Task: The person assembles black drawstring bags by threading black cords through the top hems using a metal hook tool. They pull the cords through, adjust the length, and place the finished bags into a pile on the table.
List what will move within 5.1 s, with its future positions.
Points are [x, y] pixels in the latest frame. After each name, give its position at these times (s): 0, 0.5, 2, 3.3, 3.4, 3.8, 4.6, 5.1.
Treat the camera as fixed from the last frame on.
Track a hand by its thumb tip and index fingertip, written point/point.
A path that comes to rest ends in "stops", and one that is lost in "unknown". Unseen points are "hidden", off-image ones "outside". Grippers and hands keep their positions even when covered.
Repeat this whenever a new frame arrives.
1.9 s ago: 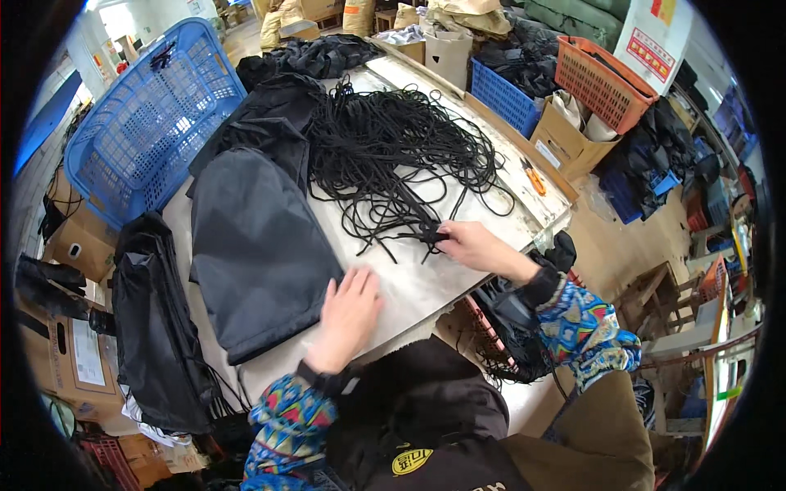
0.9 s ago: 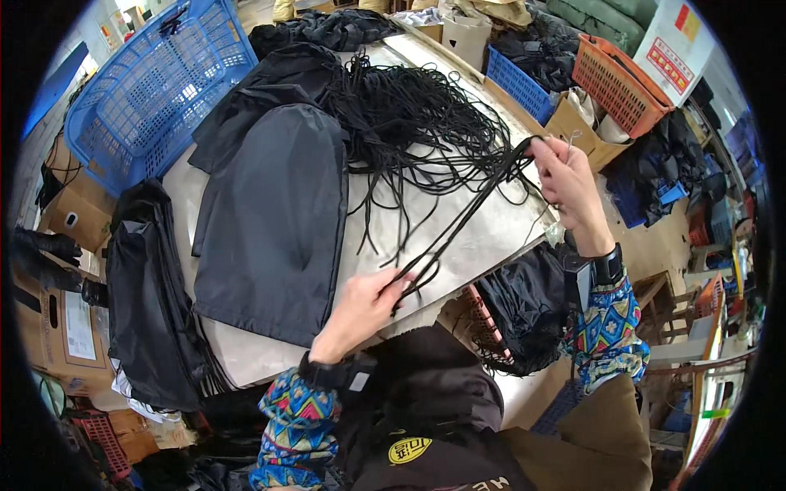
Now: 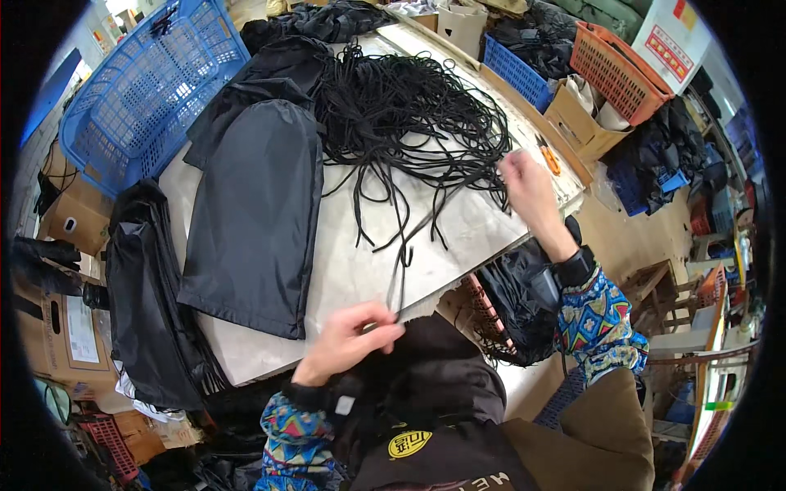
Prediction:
black cord: [418, 230] [433, 218] [397, 214] [390, 335] [375, 346] [350, 344] [314, 283] [322, 293]
metal hook tool: [580, 127] [584, 122] hidden hidden hidden hidden [375, 358] [363, 361]
left hand: [396, 330]/[392, 327] [323, 270]/[330, 278] [425, 274]/[426, 268] [288, 404]/[309, 390] [233, 419]/[251, 409] [252, 466]/[238, 434] [330, 365]/[343, 346] [334, 366]/[345, 358]
right hand: [502, 166]/[507, 167] [552, 112]/[549, 117] [470, 188]/[478, 182] [481, 284]/[469, 283] [477, 292]/[463, 286] [422, 346]/[410, 345] [390, 371]/[374, 360] [382, 370]/[378, 369]

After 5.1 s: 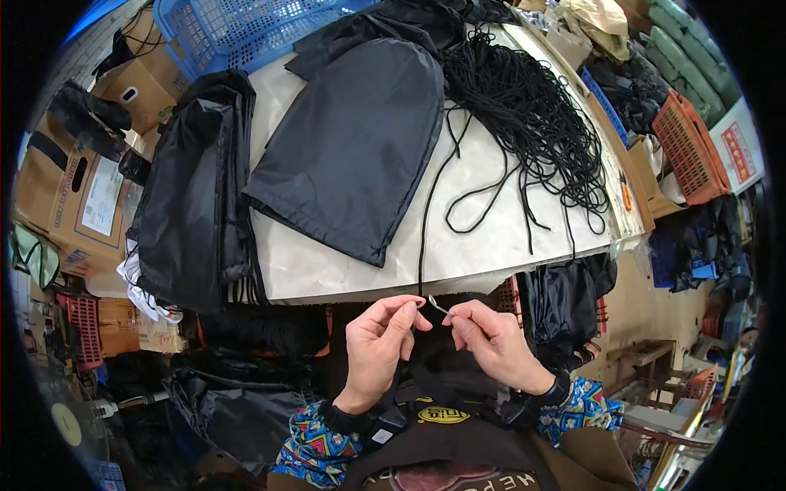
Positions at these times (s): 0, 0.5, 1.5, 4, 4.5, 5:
black drawstring bag: [352, 150] [352, 150] [352, 150] [330, 150] [387, 137] [392, 134]
black cord: [425, 227] [424, 231] [493, 235] [451, 233] [275, 227] [291, 234]
metal hook tool: [440, 308] [432, 313] [430, 331] [507, 248] [508, 242] [508, 236]
left hand: [411, 304]/[421, 300] [415, 307]/[427, 301] [362, 261]/[371, 276] [362, 210]/[374, 233] [423, 214]/[438, 248] [435, 196]/[443, 232]
right hand: [457, 321]/[449, 321] [451, 323]/[442, 318] [458, 340]/[445, 331] [522, 261]/[513, 246] [472, 247]/[466, 235] [520, 242]/[510, 252]

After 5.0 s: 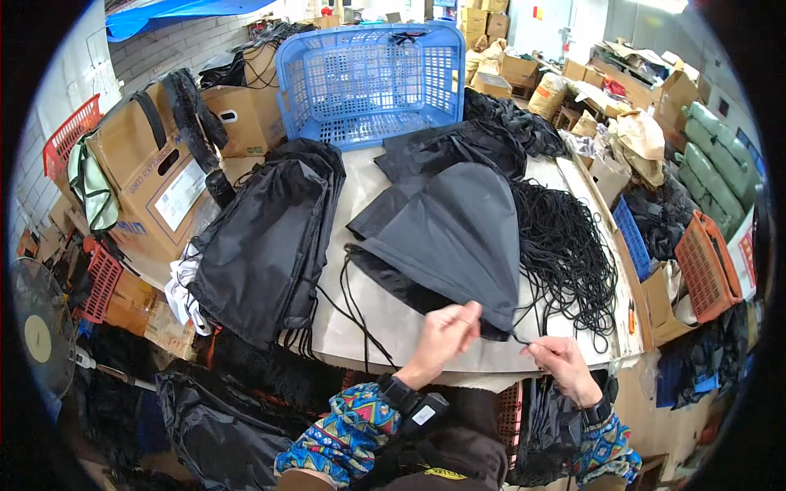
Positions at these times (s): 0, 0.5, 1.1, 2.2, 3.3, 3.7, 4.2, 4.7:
black drawstring bag: [448, 248] [462, 228] [509, 222] [501, 231] [530, 296] stops
black cord: [356, 307] [365, 269] [534, 347] [530, 357] [555, 352] [528, 361] stops
metal hook tool: [523, 344] hidden hidden hidden [490, 340] [490, 379] [497, 382] [503, 385]
left hand: [478, 306]/[476, 333] [498, 320]/[495, 317] [439, 322]/[440, 320] [520, 316]/[523, 324] [477, 364]/[482, 364] [474, 351]/[470, 360] [486, 364]/[480, 374] [466, 323]/[469, 339]
right hand: [532, 349]/[522, 356] [522, 323]/[531, 314] [671, 338]/[660, 330] [541, 320]/[543, 327] [493, 361]/[489, 352] [503, 400]/[502, 386] [489, 389]/[493, 375] [516, 405]/[516, 390]

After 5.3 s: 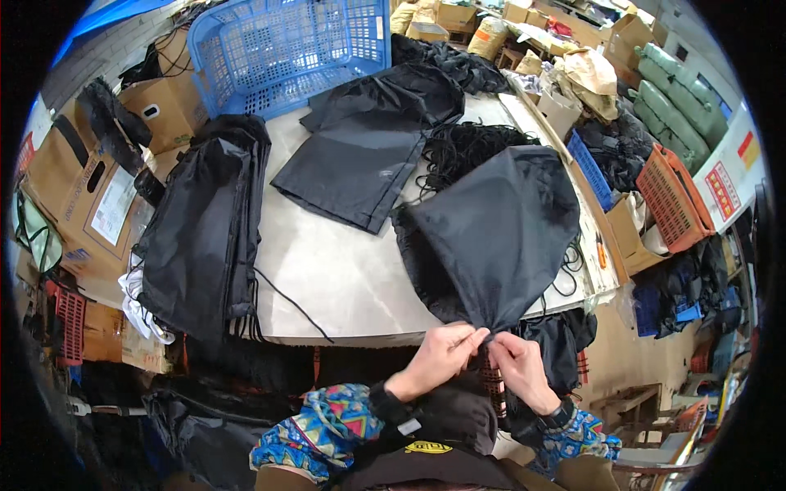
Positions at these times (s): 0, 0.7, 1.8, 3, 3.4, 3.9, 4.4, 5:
black drawstring bag: [494, 233] [491, 304] [365, 326] [133, 296] [207, 248] [201, 229] [216, 218] [246, 204]
black cord: [489, 338] [526, 153] [591, 228] hidden hidden hidden hidden hidden
left hand: [488, 333]/[475, 353] [385, 308]/[380, 304] [379, 277]/[353, 224] [122, 312]/[123, 315] [132, 310]/[118, 314] [214, 195]/[208, 189] [223, 166]/[227, 161] [291, 183]/[293, 171]
right hand: [491, 345]/[488, 347] [528, 192]/[535, 169] [654, 226]/[653, 212] [521, 239]/[519, 237] [567, 257]/[559, 245] [574, 274]/[569, 264] [525, 293]/[516, 284] [542, 282]/[537, 267]

